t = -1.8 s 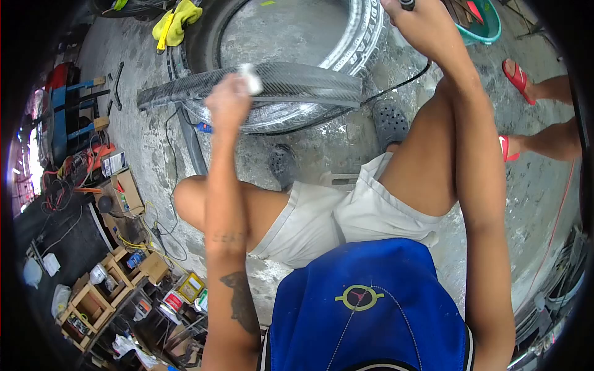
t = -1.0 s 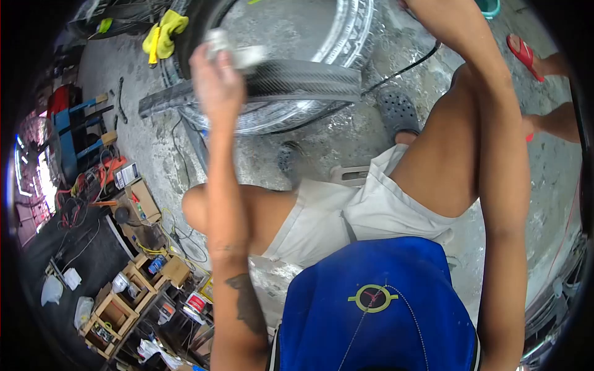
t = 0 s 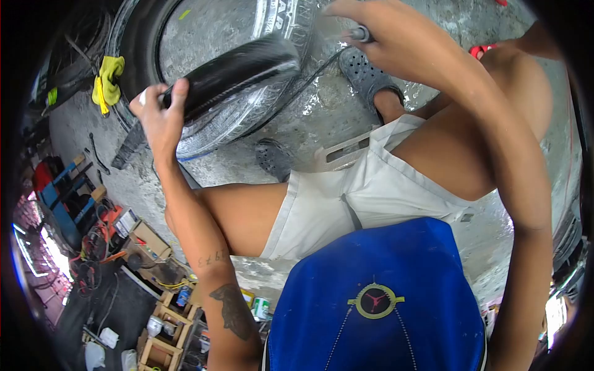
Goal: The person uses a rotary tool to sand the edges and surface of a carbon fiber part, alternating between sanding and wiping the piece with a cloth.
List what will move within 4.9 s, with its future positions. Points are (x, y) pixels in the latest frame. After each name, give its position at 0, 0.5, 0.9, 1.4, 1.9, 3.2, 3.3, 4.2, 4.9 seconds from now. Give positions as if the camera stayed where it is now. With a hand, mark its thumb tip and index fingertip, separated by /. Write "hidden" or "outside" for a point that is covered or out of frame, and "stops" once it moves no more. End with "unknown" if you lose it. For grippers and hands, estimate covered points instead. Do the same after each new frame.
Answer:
curved carbon fiber part: (200, 88) (176, 126) (170, 140) (166, 139) (169, 129) (173, 108) (173, 111) (180, 103) (173, 102)
white cloth: (143, 96) (121, 121) (121, 125) (122, 125) (119, 129) (128, 117) (129, 121) (149, 131) (269, 66)
rotary tool handpiece: (359, 33) (300, 34) (231, 71) (222, 68) (247, 53) outside outside outside outside
left hand: (186, 81)/(165, 87) (131, 119)/(136, 118) (120, 136)/(130, 126) (122, 134)/(132, 126) (137, 118)/(137, 121) (160, 92)/(145, 99) (163, 95)/(147, 101) (154, 116)/(134, 131) (317, 79)/(300, 73)
right hand: (373, 41)/(341, 20) (274, 61)/(260, 59) (202, 148)/(225, 136) (216, 117)/(230, 104) (218, 105)/(241, 106) (249, 40)/(263, 33) (254, 38)/(268, 32) (269, 25)/(283, 22) (267, 20)/(274, 12)

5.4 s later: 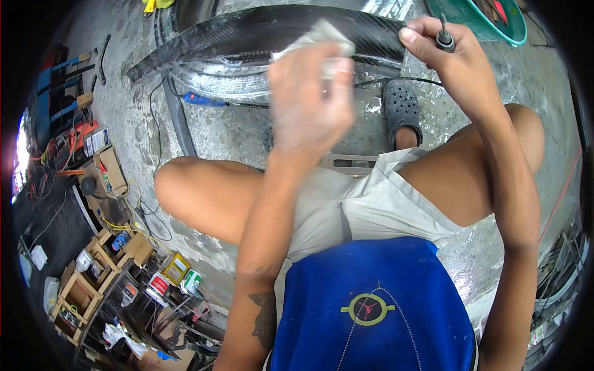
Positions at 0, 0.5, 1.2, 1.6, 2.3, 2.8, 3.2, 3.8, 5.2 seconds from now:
curved carbon fiber part: (265, 32) (253, 32) (226, 45) (217, 47) (221, 49) (231, 53) (271, 46) (274, 46) (277, 50)
white cloth: (320, 42) (336, 54) hidden hidden hidden hidden (299, 46) (300, 47) (301, 50)
rotary tool handpiece: (445, 41) (441, 40) (420, 53) (458, 48) (452, 67) (463, 84) (423, 79) (417, 64) (410, 69)
left hand: (338, 61)/(331, 51) (330, 41)/(322, 33) (335, 75)/(323, 9) (334, 83)/(326, 23) (385, 90)/(374, 31) (391, 74)/(363, 24) (383, 69)/(365, 30) (365, 62)/(361, 25) (366, 60)/(365, 36)
right hand: (398, 33)/(404, 44) (399, 37)/(404, 46) (399, 47)/(404, 52) (443, 49)/(444, 19) (453, 74)/(453, 30) (468, 94)/(468, 66) (433, 92)/(430, 72) (435, 85)/(444, 84) (424, 79)/(433, 86)

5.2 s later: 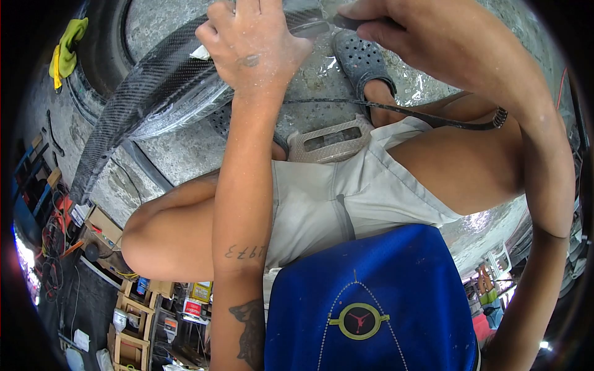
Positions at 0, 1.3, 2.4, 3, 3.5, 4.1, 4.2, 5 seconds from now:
curved carbon fiber part: (172, 70) (169, 69) (171, 61) (171, 59) (169, 64) (167, 64) (169, 65) (174, 53)
rotary tool handpiece: (347, 21) (343, 22) (366, 8) (355, 11) (351, 11) outside outside (374, 5)
left hand: (289, 25)/outside (287, 27)/outside (297, 26)/outside (298, 25)/outside (302, 24)/outside (302, 29)/outside (303, 25)/outside (296, 35)/outside
right hand: (375, 30)/(393, 37) (365, 29)/(396, 34) (398, 14)/outside (389, 24)/(350, 0) (391, 25)/(353, 2) (396, 7)/outside outside (416, 19)/outside

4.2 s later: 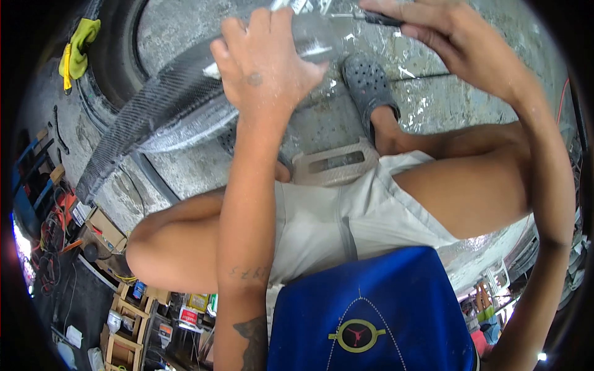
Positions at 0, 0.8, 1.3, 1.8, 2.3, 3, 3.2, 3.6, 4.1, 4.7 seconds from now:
curved carbon fiber part: (184, 85) (189, 75) (186, 82) (183, 86) (182, 87) (182, 84) (182, 83) (170, 92) (254, 16) (187, 119)
white cloth: (212, 70) (208, 72) (213, 75) (215, 73) (214, 74) (211, 75) (212, 75) (197, 59) (215, 57) (236, 55)
rotary tool handpiece: (379, 18) (387, 39) (366, 49) (376, 41) (376, 41) outside outside hidden hidden (448, 21)
left hand: (315, 53)/(288, 9) (308, 63)/(286, 14) (312, 59)/(288, 14) (313, 57)/(290, 15) (304, 53)/(290, 16) (312, 69)/(293, 19) (310, 72)/(294, 19) (281, 74)/(288, 20) (262, 45)/(257, 14) (293, 63)/(267, 30)
right hand: (412, 36)/(367, 7) (426, 54)/(382, 20) (412, 54)/(353, 32) (409, 59)/(362, 39) (407, 62)/(362, 41) (446, 7)/outside (468, 3)/outside unknown

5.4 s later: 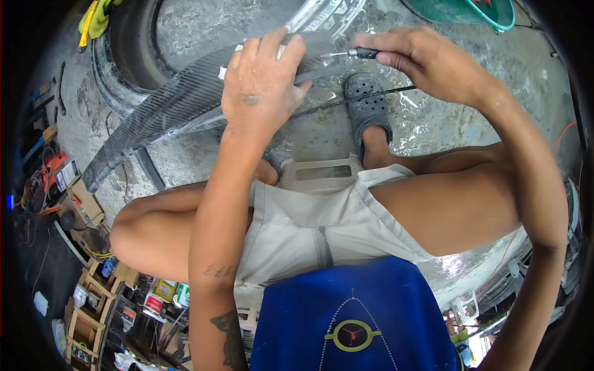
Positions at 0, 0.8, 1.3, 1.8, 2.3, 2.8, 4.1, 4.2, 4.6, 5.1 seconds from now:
curved carbon fiber part: (195, 91) (200, 83) (200, 84) (198, 85) (197, 87) (198, 86) (197, 88) (197, 89) (196, 91) (181, 99)
rotary tool handpiece: (366, 53) (363, 57) (361, 58) (363, 59) (361, 59) (365, 61) (362, 65) (362, 64) (362, 64) outside
right hand: (382, 58)/(358, 42) (379, 60)/(353, 47) (379, 60)/(354, 46) (382, 61)/(356, 48) (382, 60)/(353, 45) (385, 63)/(355, 48) (389, 67)/(355, 51) (389, 67)/(354, 51) (390, 66)/(354, 51) (422, 4)/outside

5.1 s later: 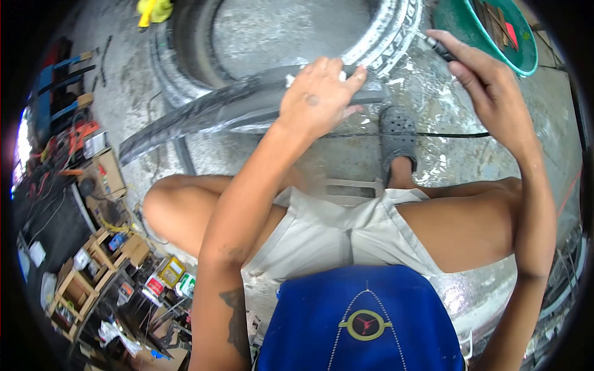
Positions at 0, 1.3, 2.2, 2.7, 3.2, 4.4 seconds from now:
curved carbon fiber part: (246, 100) (286, 81) (288, 81) (284, 78) (289, 92) (284, 76)
white cloth: (291, 81) (231, 103) (231, 104) (229, 105) (231, 115) (262, 86)
rotary tool handpiece: (441, 49) (388, 139) (417, 111) (401, 102) (352, 129) (378, 89)
left hand: (354, 103)/(357, 65) (317, 96)/(281, 54) (307, 97)/(280, 53) (311, 98)/(287, 51) (320, 104)/(282, 66) (322, 94)/(261, 60)
right hand: (453, 60)/(434, 30) (390, 150)/(372, 103) (405, 117)/(398, 82) (396, 116)/(390, 80) (352, 140)/(346, 103) (376, 104)/(370, 59)

